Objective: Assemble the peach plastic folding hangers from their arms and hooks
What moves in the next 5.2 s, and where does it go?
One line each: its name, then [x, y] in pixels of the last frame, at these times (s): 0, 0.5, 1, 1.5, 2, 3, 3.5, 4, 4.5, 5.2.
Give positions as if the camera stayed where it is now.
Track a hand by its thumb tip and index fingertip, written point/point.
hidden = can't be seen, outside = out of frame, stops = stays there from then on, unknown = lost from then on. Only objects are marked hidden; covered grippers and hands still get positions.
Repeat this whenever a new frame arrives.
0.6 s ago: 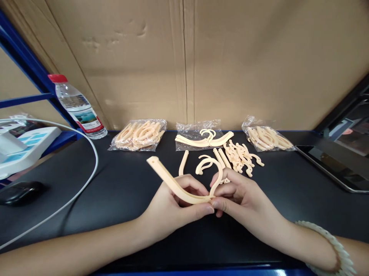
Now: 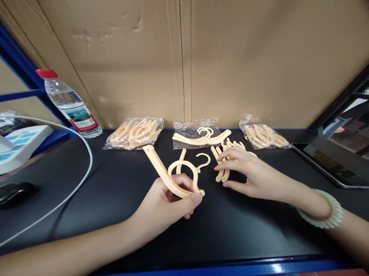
peach plastic hanger arm: [166, 179] [167, 183] [177, 172] [171, 173] [171, 178] [172, 182] [169, 179] [172, 177] [171, 161] [187, 142]
peach plastic hanger hook: [189, 166] [192, 174] [208, 165] [203, 158] [206, 167] [206, 187] [206, 173] [210, 161] [208, 134] [204, 128]
peach plastic hanger arm: [219, 162] [218, 160] [210, 149] [229, 151] [224, 163] [228, 164] [233, 167] [226, 163] [232, 154] [216, 138]
left hand: [205, 196]/[197, 201] [205, 199]/[200, 201] [203, 191]/[197, 194] [206, 192]/[203, 191] [207, 198]/[205, 200] [210, 205]/[209, 207] [207, 196]/[205, 198] [209, 196]/[206, 196] [183, 158]/[180, 159] [180, 131]/[178, 130]
right hand: [225, 177]/[218, 172] [228, 166]/[220, 165] [224, 165]/[218, 168] [219, 174]/[215, 173] [211, 189]/[209, 188] [214, 192]/[213, 193] [211, 195]/[214, 194] [211, 191]/[215, 189] [234, 144]/[236, 133] [221, 126]/[222, 124]

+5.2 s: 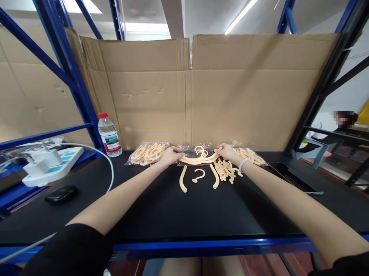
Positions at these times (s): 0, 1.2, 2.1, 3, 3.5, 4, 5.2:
peach plastic hanger arm: [182, 179] [186, 194] [182, 192] [177, 183] [182, 186] [181, 186] [178, 191]
peach plastic hanger hook: [201, 174] [205, 186] [208, 194] [224, 189] [225, 188] [223, 187] [220, 187]
left hand: [184, 152]/[182, 151] [188, 209]/[195, 206] [189, 206]/[197, 208] [192, 200]/[195, 196] [196, 197]/[180, 181] [194, 194]/[181, 176] [196, 198]/[194, 196]
right hand: [214, 149]/[215, 148] [208, 207]/[198, 197] [204, 204]/[211, 210] [208, 197]/[207, 195] [209, 196]/[207, 198] [207, 196]/[205, 200] [204, 200]/[205, 203]

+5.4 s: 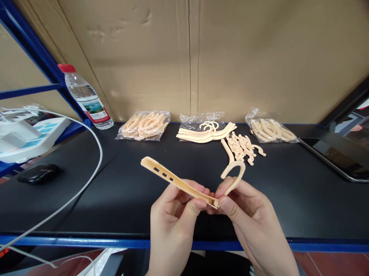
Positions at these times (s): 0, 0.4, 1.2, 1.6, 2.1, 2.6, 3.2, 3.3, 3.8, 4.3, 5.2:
peach plastic hanger arm: [178, 182] [173, 183] [175, 185] [166, 185] [166, 186] [164, 186] [166, 188] [166, 187] [175, 179] [180, 178] [167, 184]
peach plastic hanger hook: [239, 172] [246, 180] [230, 165] [211, 155] [211, 156] [209, 155] [215, 158] [220, 160] [221, 171] [220, 178] [195, 177]
peach plastic hanger arm: [229, 153] [229, 153] [229, 153] [229, 152] [228, 172] [227, 180] [254, 174] [253, 172] [247, 169] [244, 172] [259, 172]
left hand: [205, 193]/[201, 193] [206, 194]/[198, 191] [216, 195]/[204, 200] [204, 188]/[190, 193] [206, 188]/[192, 193] [204, 187]/[189, 193] [210, 194]/[191, 196] [210, 194]/[190, 196] [206, 193]/[190, 177] [207, 196]/[193, 183] [209, 198]/[196, 195]
right hand: [216, 196]/[217, 201] [217, 197]/[217, 198] [224, 185]/[221, 183] [231, 183]/[221, 168] [228, 183]/[234, 188] [242, 187]/[243, 189] [237, 191]/[236, 185] [230, 188]/[228, 183] [223, 190]/[218, 169] [217, 196]/[215, 178] [222, 193]/[221, 188]

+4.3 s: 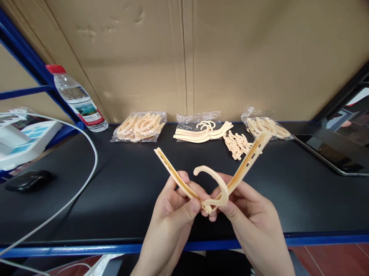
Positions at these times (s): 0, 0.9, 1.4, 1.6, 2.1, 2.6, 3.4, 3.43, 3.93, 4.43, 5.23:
peach plastic hanger arm: [178, 179] [165, 186] [168, 183] [170, 183] [174, 180] [175, 181] [174, 182] [176, 182] [189, 133] [188, 134] [189, 156]
peach plastic hanger hook: [218, 178] [194, 178] [204, 177] [207, 181] [208, 188] [208, 174] [207, 155] [207, 151] [205, 115] [206, 125] [206, 132]
peach plastic hanger arm: [242, 171] [256, 171] [247, 168] [246, 168] [238, 170] [241, 171] [248, 181] [250, 176] [220, 129] [219, 134] [219, 145]
left hand: [206, 197]/[191, 184] [208, 198]/[195, 196] [209, 197]/[195, 195] [207, 197]/[196, 195] [210, 197]/[201, 193] [213, 197]/[200, 197] [194, 184]/[182, 183] [190, 180]/[180, 179] [182, 128]/[174, 128] [180, 126]/[178, 127] outside
right hand: [216, 196]/[213, 178] [221, 193]/[219, 188] [221, 192]/[218, 175] [221, 192]/[218, 172] [218, 198]/[217, 196] [218, 195]/[217, 196] [270, 160]/[258, 165] [274, 155]/[262, 162] [232, 115]/[230, 116] unknown

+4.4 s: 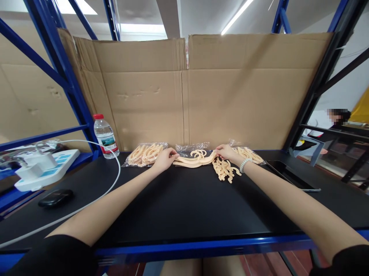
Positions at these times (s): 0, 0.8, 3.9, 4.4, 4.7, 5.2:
peach plastic hanger arm: [186, 161] [186, 178] stops
peach plastic hanger arm: [210, 161] [209, 169] stops
black computer mouse: [56, 199] [56, 199] [61, 199] [38, 275] outside outside
left hand: [180, 155]/[178, 155] outside [64, 203]/[70, 192] unknown

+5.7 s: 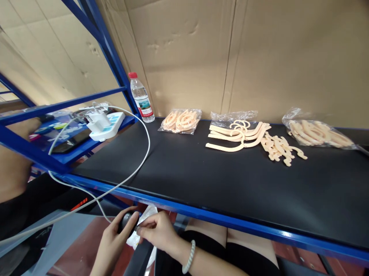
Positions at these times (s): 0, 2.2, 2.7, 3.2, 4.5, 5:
black computer mouse: [129, 223] [133, 132] stops
white charging cable: [101, 209] [106, 174] stops
right hand: [136, 234]/[136, 237] [189, 234]/[186, 235] [204, 267]/[195, 268] unknown

